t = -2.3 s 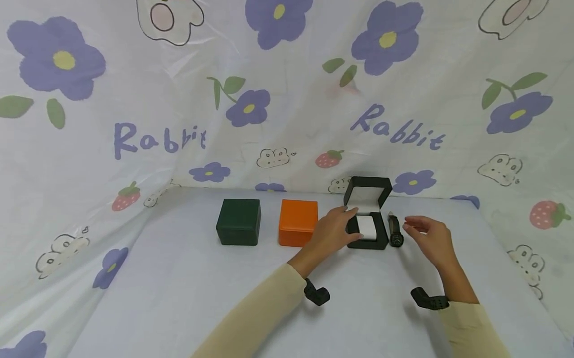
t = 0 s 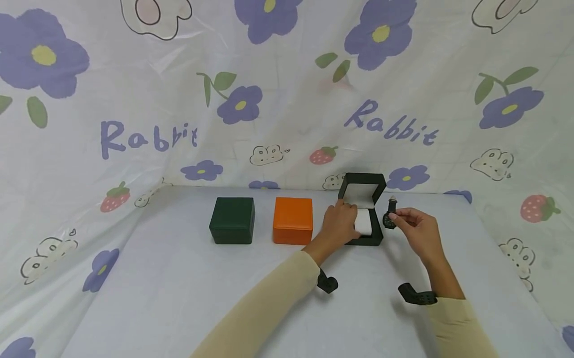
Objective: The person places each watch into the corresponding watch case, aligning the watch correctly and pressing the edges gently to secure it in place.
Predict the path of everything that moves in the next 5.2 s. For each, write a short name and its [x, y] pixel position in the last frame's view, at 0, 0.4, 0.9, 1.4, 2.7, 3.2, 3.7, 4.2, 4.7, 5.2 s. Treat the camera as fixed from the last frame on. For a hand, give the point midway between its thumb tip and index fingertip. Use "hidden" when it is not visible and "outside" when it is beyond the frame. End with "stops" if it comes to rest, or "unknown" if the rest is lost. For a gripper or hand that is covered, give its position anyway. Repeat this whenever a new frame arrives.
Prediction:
black wristwatch: [389, 219] [386, 217] [384, 214] [384, 211] [352, 214] [343, 210] [342, 210] [341, 209] [337, 206] [336, 204]
white watch cushion: [362, 222] [363, 220] [367, 217] [364, 214] [343, 221] [331, 217] [329, 217] [329, 215] [327, 213] [325, 211]
left hand: [354, 220] [358, 216] [363, 213] [358, 209] [339, 216] [328, 212] [327, 212] [327, 211] [324, 209] [322, 206]
right hand: [386, 211] [383, 208] [382, 205] [383, 203] [354, 206] [343, 212] [343, 214] [342, 216] stops

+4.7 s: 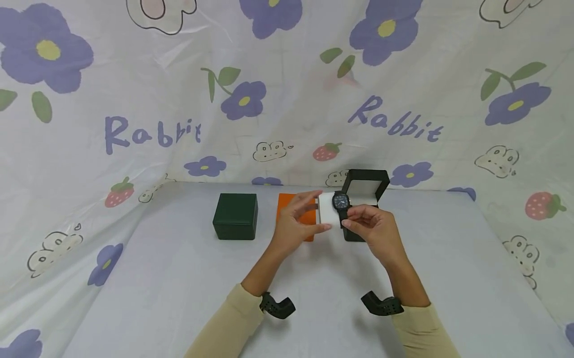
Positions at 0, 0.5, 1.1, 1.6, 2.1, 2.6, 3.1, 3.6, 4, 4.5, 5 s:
white watch cushion: [331, 210] [329, 208] [326, 204] [324, 202] [323, 203] [321, 201] [323, 203] [324, 206] [328, 212] [326, 216] [326, 217]
left hand: [328, 205] [325, 203] [322, 200] [320, 199] [319, 198] [319, 197] [318, 199] [320, 202] [325, 206] [324, 212] [323, 214]
right hand: [344, 215] [342, 213] [338, 215] [337, 214] [336, 217] [334, 217] [333, 220] [338, 215] stops

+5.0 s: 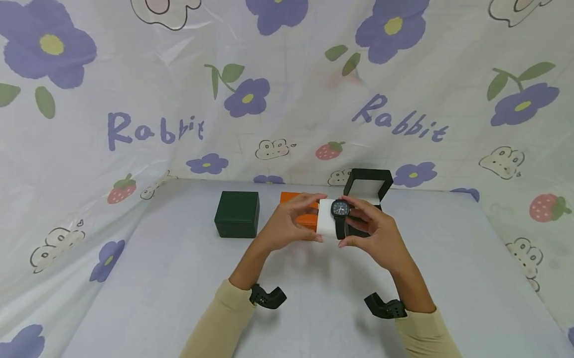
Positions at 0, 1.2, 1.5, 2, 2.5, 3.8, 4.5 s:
black wristwatch: [340, 211] [333, 210] [330, 210] [332, 211] [330, 209] [327, 217] [324, 218]
right hand: [340, 217] [334, 216] [332, 216] [329, 218] [329, 216] [327, 215] [324, 217]

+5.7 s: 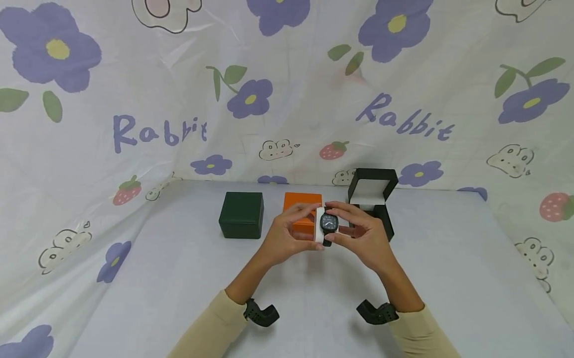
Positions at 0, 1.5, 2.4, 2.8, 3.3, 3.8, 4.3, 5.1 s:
black wristwatch: [329, 224] [330, 226] [327, 223] [326, 223] [326, 222] [327, 222] [337, 216] [359, 211]
white watch cushion: [326, 226] [328, 227] [326, 224] [325, 224] [325, 223] [326, 224] [336, 218] [358, 215]
left hand: [323, 221] [324, 222] [322, 220] [322, 220] [322, 219] [322, 221] [330, 214] [351, 210]
right hand: [328, 220] [325, 218] [328, 221] [329, 221] [331, 221] [332, 223] [341, 218] [361, 212]

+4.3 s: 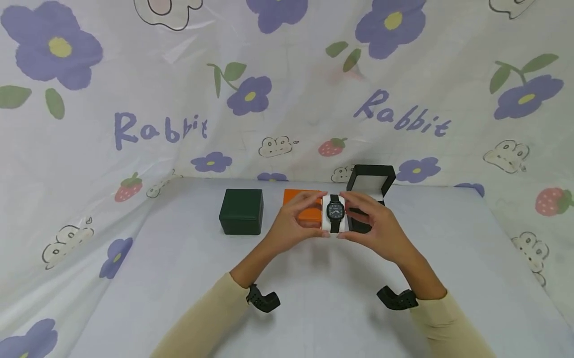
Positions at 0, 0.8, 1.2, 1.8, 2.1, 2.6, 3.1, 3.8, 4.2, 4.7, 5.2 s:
black wristwatch: [335, 212] [358, 208] [368, 205] [375, 206] [374, 205] [373, 207] [373, 208] [371, 212] stops
white watch cushion: [335, 214] [356, 211] [367, 209] [372, 211] [372, 210] [372, 211] [371, 213] [371, 215] stops
left hand: [329, 209] [350, 206] [360, 204] [365, 206] [364, 206] [363, 207] [363, 208] [362, 208] [355, 208] stops
right hand: [339, 213] [359, 208] [368, 206] [373, 207] [372, 207] [371, 208] [371, 210] [376, 207] [399, 172] [380, 162] [375, 165]

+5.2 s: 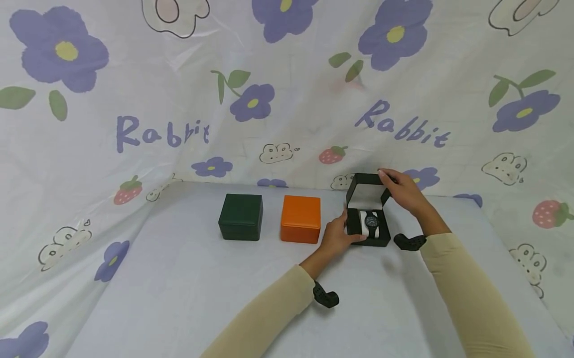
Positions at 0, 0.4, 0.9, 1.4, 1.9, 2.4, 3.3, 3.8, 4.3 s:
right hand: [375, 172] [373, 178] [372, 184] [373, 189] [373, 192] [374, 197] [374, 205] [373, 213] [373, 217]

